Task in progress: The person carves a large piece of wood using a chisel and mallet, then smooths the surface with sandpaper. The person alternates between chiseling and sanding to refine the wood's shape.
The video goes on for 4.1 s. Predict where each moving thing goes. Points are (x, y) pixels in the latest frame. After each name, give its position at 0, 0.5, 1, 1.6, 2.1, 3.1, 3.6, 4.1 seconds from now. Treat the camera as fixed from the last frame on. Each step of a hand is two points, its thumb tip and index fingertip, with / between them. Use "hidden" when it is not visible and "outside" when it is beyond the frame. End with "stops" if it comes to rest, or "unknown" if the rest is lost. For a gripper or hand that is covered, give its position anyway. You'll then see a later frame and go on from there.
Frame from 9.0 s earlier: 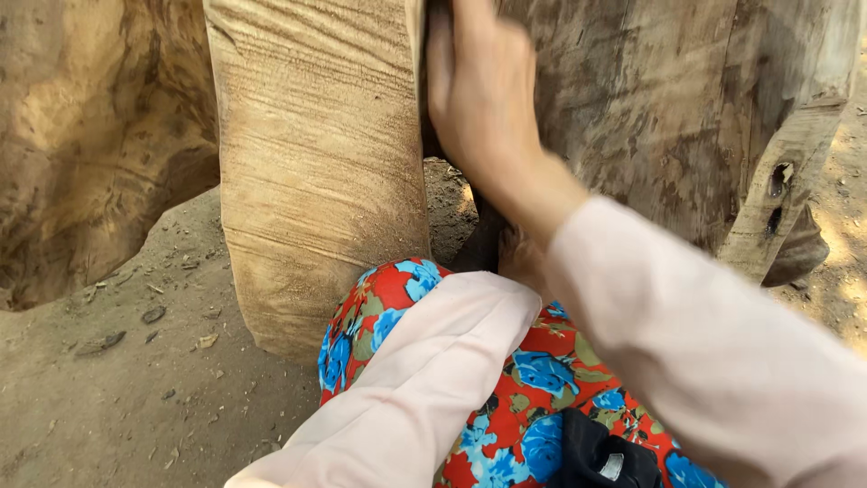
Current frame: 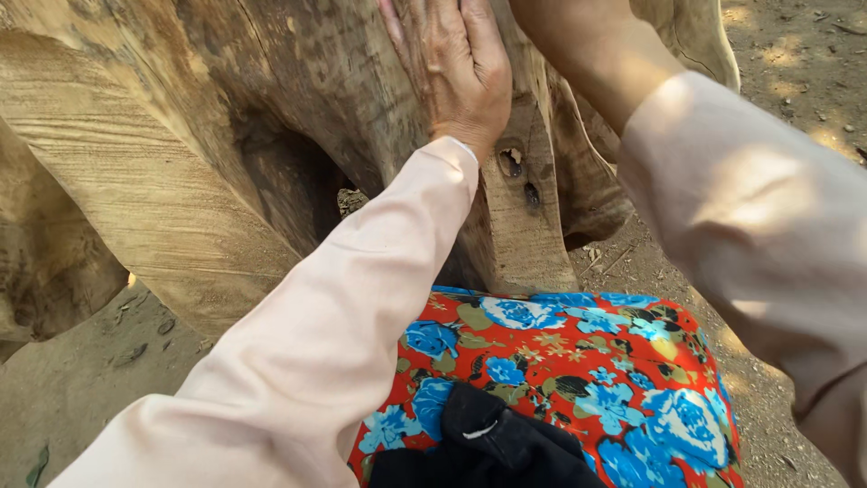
dark maroon sandpaper piece: hidden (594, 183) (581, 102) (632, 107) outside (543, 12) (500, 21) outside
left hand: outside (479, 1)/outside (516, 6)/outside (499, 33)/outside (505, 77)/outside outside (502, 8)/(474, 39) outside/(421, 2)

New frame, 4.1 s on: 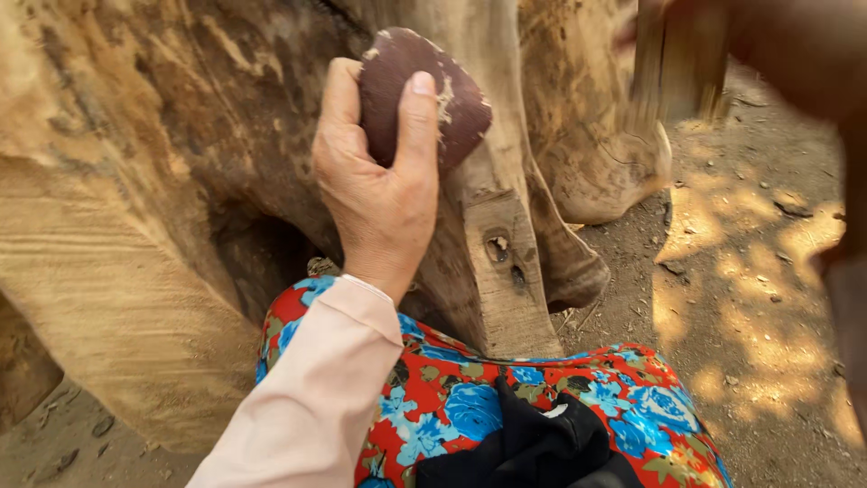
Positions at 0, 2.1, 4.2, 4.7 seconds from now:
dark maroon sandpaper piece: (421, 100) (464, 66) (471, 60) (473, 54)
wooden-handled chisel: hidden (572, 363) (538, 318) (538, 306)
left hand: (422, 75)/(405, 104) (503, 39)/(480, 18) (502, 36)/(484, 18) (504, 34)/outside

